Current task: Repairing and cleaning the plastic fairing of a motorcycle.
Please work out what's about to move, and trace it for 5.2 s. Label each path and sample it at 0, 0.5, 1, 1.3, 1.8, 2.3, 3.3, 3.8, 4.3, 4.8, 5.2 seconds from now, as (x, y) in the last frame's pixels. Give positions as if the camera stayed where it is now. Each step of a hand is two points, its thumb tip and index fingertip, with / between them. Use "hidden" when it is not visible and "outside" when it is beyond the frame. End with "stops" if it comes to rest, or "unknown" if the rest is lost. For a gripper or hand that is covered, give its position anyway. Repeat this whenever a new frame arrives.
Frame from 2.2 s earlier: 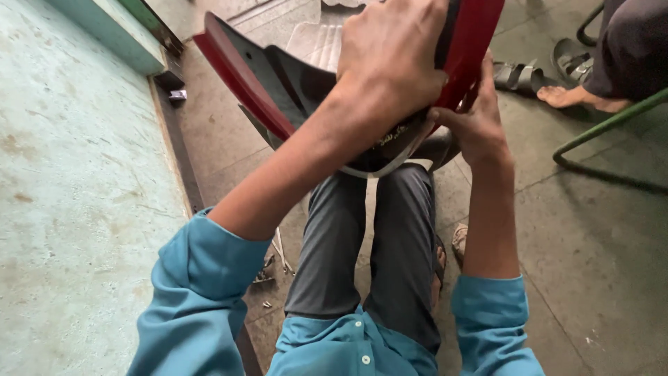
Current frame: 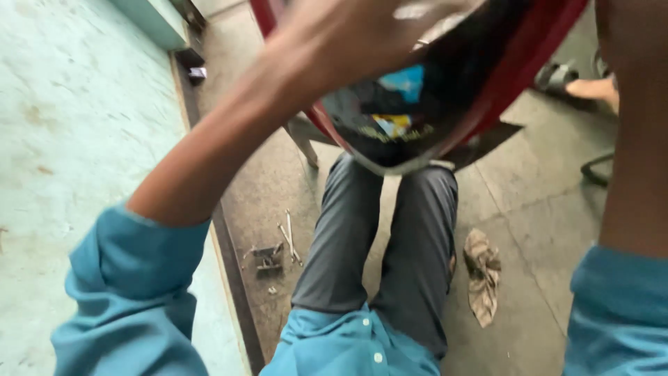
red motorcycle headlight fairing: (417, 73) (467, 143) (398, 174) (375, 181) (376, 192) (492, 135) (502, 139) (509, 138) (509, 139) (512, 128) (507, 126)
small metal screw: hidden (397, 86) (397, 86) (397, 86) hidden hidden (476, 195) (486, 199) (490, 197) hidden hidden
left hand: (450, 32)/outside (357, 180)/(358, 140) (369, 250)/(370, 226) (369, 257)/(381, 245) (367, 255)/(387, 244) (470, 177)/(472, 149) (493, 173)/(488, 143) (501, 185)/(495, 163) (492, 179)/(491, 163) (497, 176)/(506, 160) (492, 172)/(501, 153)
right hand: (522, 121)/(544, 78) (589, 99)/(600, 68) unknown

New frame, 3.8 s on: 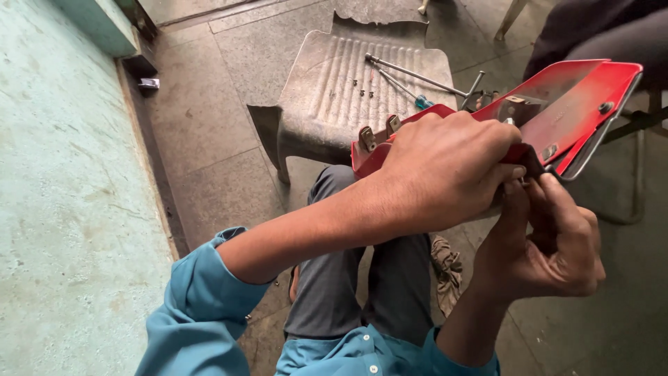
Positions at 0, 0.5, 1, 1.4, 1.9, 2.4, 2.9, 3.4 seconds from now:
red motorcycle headlight fairing: (519, 131) (518, 132) (521, 122) (517, 120) (524, 125) (526, 129) (528, 142) (532, 132)
left hand: (513, 172)/(504, 153) (504, 167)/(498, 154) (508, 165)/(511, 151) (505, 160)/(509, 145) (507, 159)/(504, 148) (517, 158)/(508, 138) (537, 151)/(513, 136) (538, 148)/(518, 131)
right hand: (517, 175)/(538, 181) (517, 174)/(522, 195) (520, 172)/(531, 181) (514, 166)/(522, 175) (511, 169)/(513, 178) (500, 162)/(524, 167) (519, 165)/(535, 168) (518, 162)/(525, 178)

